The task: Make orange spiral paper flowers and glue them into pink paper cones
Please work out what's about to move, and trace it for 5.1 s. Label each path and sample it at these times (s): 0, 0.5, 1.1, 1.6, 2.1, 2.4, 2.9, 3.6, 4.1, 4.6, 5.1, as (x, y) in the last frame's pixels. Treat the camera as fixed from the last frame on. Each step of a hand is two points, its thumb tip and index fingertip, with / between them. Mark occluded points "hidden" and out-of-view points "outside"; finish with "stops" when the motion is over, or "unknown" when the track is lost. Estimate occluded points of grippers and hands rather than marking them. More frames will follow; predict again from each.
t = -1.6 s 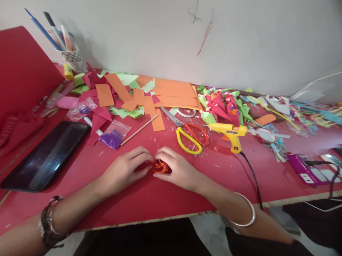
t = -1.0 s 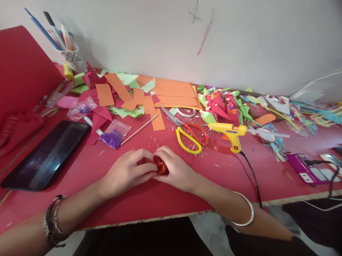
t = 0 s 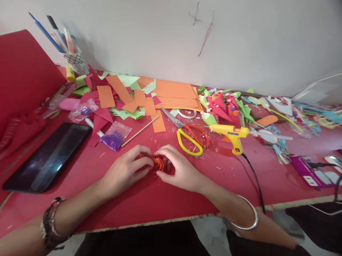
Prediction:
right hand: (158, 173)/(154, 157) (155, 180)/(150, 155) (157, 177)/(150, 155) (157, 175)/(151, 158) stops

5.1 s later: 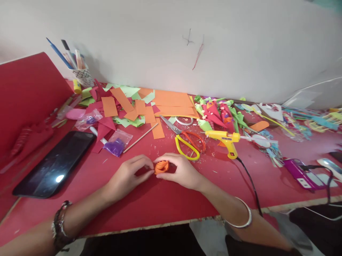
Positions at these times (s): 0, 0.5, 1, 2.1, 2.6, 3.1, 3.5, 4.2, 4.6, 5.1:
orange spiral paper flower: (162, 167) (165, 161) (160, 156) (160, 165) stops
pink paper cone: (107, 123) (107, 123) (107, 123) hidden (163, 148) (164, 151) (159, 153) (163, 155) (154, 149) (153, 137)
left hand: (152, 170)/(154, 171) (146, 162)/(148, 165) (138, 166)/(140, 169) unknown
right hand: (157, 177)/(153, 164) (162, 170)/(158, 159) (161, 161)/(156, 156) (171, 164)/(165, 134) (161, 153)/(152, 137) (150, 158)/(150, 143) (153, 171)/(152, 132) (157, 168)/(155, 145) (191, 170)/(186, 161) (225, 144)/(224, 140)

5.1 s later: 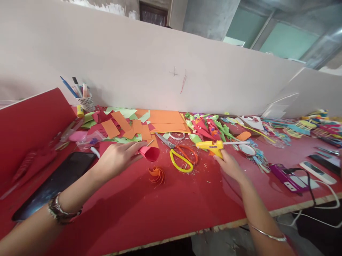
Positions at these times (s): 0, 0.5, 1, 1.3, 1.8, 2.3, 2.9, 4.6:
yellow hot glue gun: (212, 146) (203, 152) (185, 153) (184, 153) (185, 150) (186, 150) (187, 154) (186, 154)
left hand: (143, 153)/(143, 145) (141, 152)/(142, 145) (142, 156)/(143, 147) (140, 155)/(142, 147) (139, 154)/(141, 147) (142, 156)/(143, 147) (143, 165)/(133, 167) unknown
right hand: (216, 155)/(214, 152) (192, 160)/(198, 161) (189, 161)/(188, 159) (188, 163)/(184, 155) (194, 160)/(188, 151) (197, 157)/(193, 148) (186, 160)/(189, 147) (192, 158)/(187, 151)

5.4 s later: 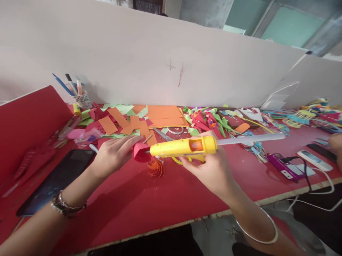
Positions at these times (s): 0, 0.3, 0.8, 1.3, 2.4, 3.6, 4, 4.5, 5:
pink paper cone: (141, 151) (143, 150) (146, 147) (147, 147) (147, 150) (146, 151) (143, 152) (146, 148) (145, 143)
yellow hot glue gun: (185, 149) (185, 149) (185, 147) (187, 142) (185, 144) (185, 145) (184, 150) (187, 142) (193, 141)
left hand: (138, 148)/(141, 140) (136, 146)/(143, 139) (135, 144)/(141, 137) (139, 147)/(140, 140) (141, 157)/(131, 160) (141, 156)/(136, 154) (137, 152)/(140, 145) (137, 148)/(140, 143) (135, 147)/(134, 144)
right hand: (183, 155)/(187, 146) (180, 155)/(184, 142) (192, 154)/(188, 143) (196, 150)/(192, 141) (189, 149)/(189, 141) (194, 151)/(191, 147) (194, 155)/(190, 149) (191, 152)/(188, 144) (192, 148)/(195, 140)

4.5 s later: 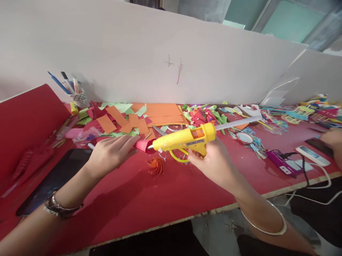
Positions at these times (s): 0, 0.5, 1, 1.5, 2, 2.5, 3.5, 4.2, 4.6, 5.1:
pink paper cone: (145, 146) (143, 142) (140, 141) (140, 143) (138, 143) (137, 142) (138, 145) stops
yellow hot glue gun: (186, 139) (193, 139) (226, 140) (222, 148) stops
left hand: (136, 147)/(139, 141) (134, 145)/(133, 143) (132, 146)/(127, 149) (133, 149)/(127, 152) (133, 151)/(127, 151) (131, 150)/(124, 152) (132, 153)/(126, 154) stops
right hand: (190, 149)/(187, 141) (191, 145)/(194, 137) (221, 146)/(226, 139) (222, 159)/(227, 154) (182, 178)/(164, 160) (165, 172)/(148, 169) (172, 170)/(151, 163) (172, 170)/(149, 165) (163, 169)/(154, 168) (155, 169)/(154, 169)

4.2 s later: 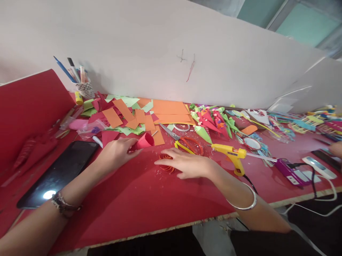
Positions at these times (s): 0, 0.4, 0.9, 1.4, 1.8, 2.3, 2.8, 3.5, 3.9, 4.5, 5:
orange spiral paper flower: (166, 163) (164, 162) (162, 162) (162, 161) (163, 160) (165, 161) (165, 159) (178, 143) (177, 139) (164, 142) (163, 146)
pink paper cone: (145, 142) (145, 141) (145, 143) (145, 143) (146, 143) (146, 144) (146, 145) (150, 148) (150, 147) (150, 150) (150, 152)
left hand: (139, 150)/(132, 151) (139, 150)/(132, 151) (138, 150)/(131, 152) (139, 151)/(132, 152) (138, 151)/(131, 152) (138, 151)/(132, 153) (139, 151)/(132, 152) (144, 155)/(137, 158) (146, 156)/(139, 159) (148, 158)/(142, 160) (147, 158)/(143, 160)
right hand: (179, 171)/(156, 164) (170, 169)/(160, 167) (162, 169)/(161, 168) (163, 168)/(159, 163) (163, 166)/(159, 165) (165, 165)/(159, 162) (168, 165)/(159, 161) (175, 148)/(171, 139) (173, 141)/(171, 133) (161, 143)/(159, 138) (161, 148)/(158, 144)

